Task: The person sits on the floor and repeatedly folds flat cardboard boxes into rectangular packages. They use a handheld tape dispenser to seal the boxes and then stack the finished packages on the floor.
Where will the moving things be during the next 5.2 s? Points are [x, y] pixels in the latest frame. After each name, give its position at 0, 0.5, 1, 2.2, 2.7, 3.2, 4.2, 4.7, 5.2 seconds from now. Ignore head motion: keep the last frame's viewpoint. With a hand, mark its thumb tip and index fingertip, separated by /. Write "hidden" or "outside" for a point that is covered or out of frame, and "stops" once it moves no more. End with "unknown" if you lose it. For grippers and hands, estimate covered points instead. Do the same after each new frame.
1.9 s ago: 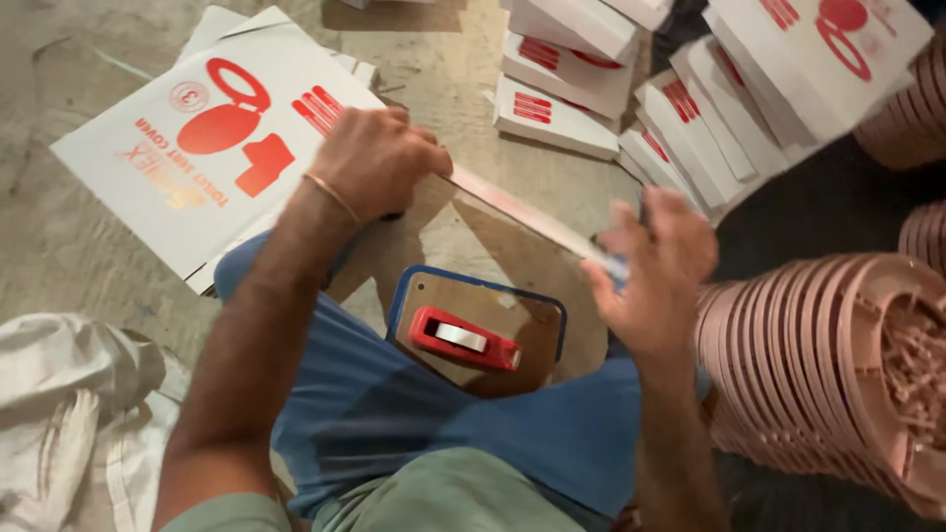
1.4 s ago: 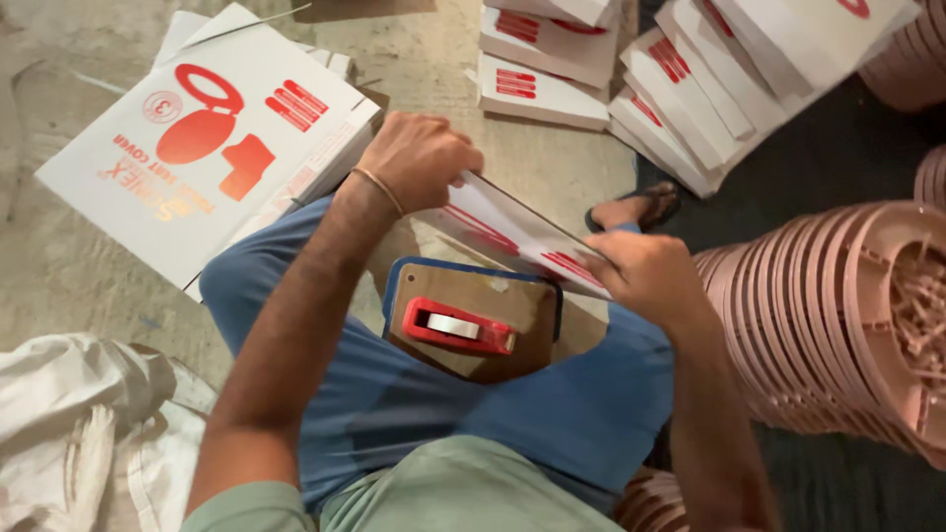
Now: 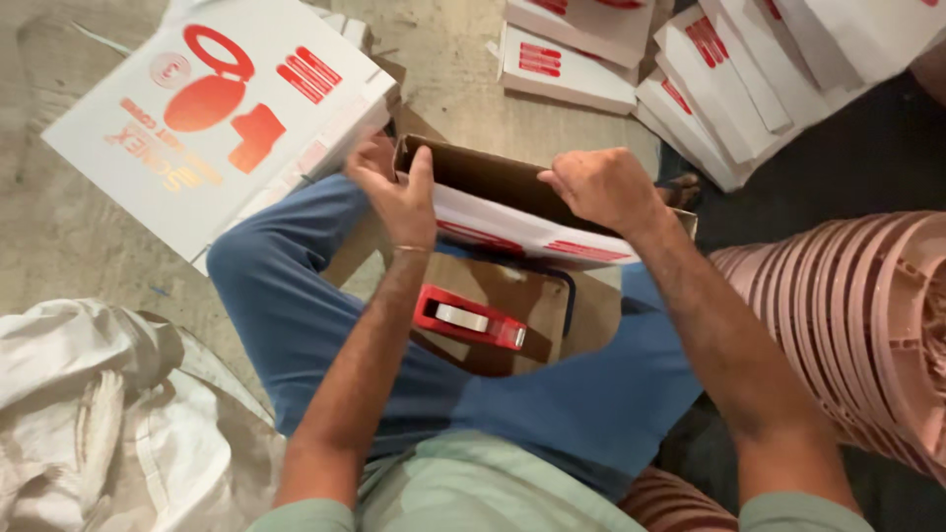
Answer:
white cardboard box with red print: [520, 214] [520, 221] [513, 217] hidden hidden [528, 200] [489, 190] hidden hidden
red tape dispenser: [470, 321] [470, 321] [470, 321] [470, 321] [482, 321] [478, 335] [467, 348] [473, 313] [447, 337]
left hand: [430, 159]/[392, 144] [438, 170]/[432, 157] [433, 152]/[409, 143] unknown
right hand: [544, 185]/[570, 185] [673, 202]/[709, 193] [656, 230]/[686, 223] [555, 305]/[553, 297] [540, 342]/[550, 341] [570, 298]/[577, 297] [510, 378]/[513, 339] [529, 345]/[535, 345] [535, 292]/[537, 290]

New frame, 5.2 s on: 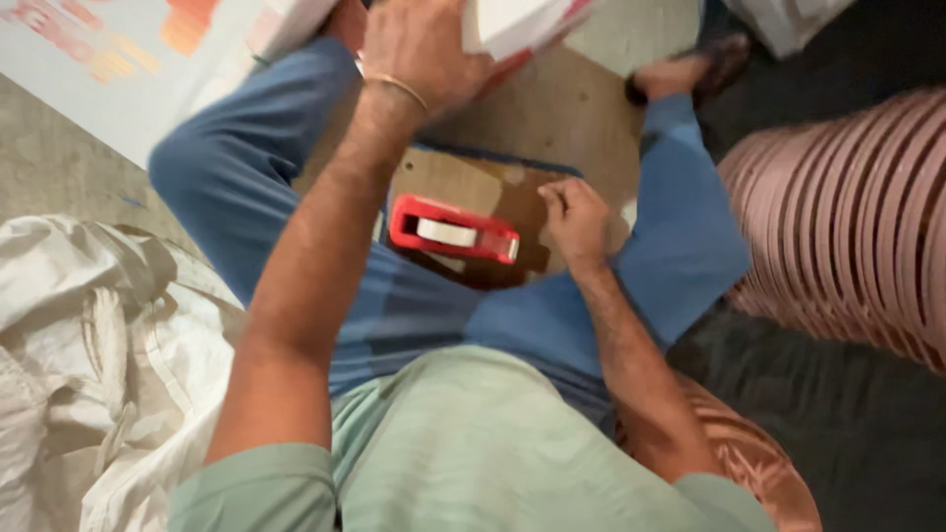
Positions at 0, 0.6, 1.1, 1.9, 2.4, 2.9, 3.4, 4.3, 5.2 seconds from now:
white cardboard box with red print: hidden outside [565, 73] outside outside hidden hidden hidden hidden
white cardboard box with red print: [126, 37] [126, 37] [126, 37] [176, 4] outside outside outside [531, 136] [483, 91]
right hand: [544, 189]/[546, 187] [499, 40]/[510, 43] [496, 115]/[484, 52] [415, 34]/[413, 7] [539, 192]/[546, 182] [601, 149]/[605, 137] [827, 149]/[828, 151] [612, 142]/[613, 128] [494, 68]/[532, 65]

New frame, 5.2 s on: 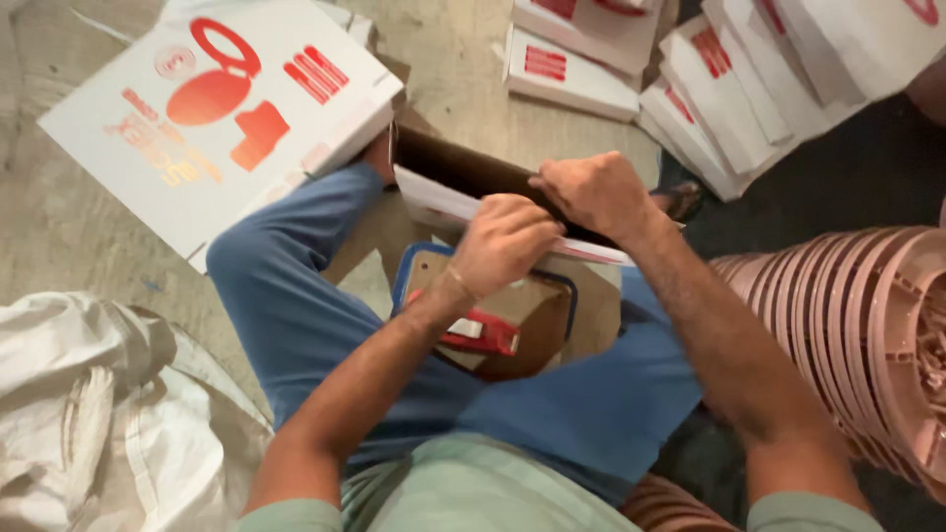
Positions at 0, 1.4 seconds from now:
left hand: [543, 236]/[542, 220] [428, 136]/[411, 112]
right hand: [537, 188]/[562, 188] [650, 203]/[681, 188]

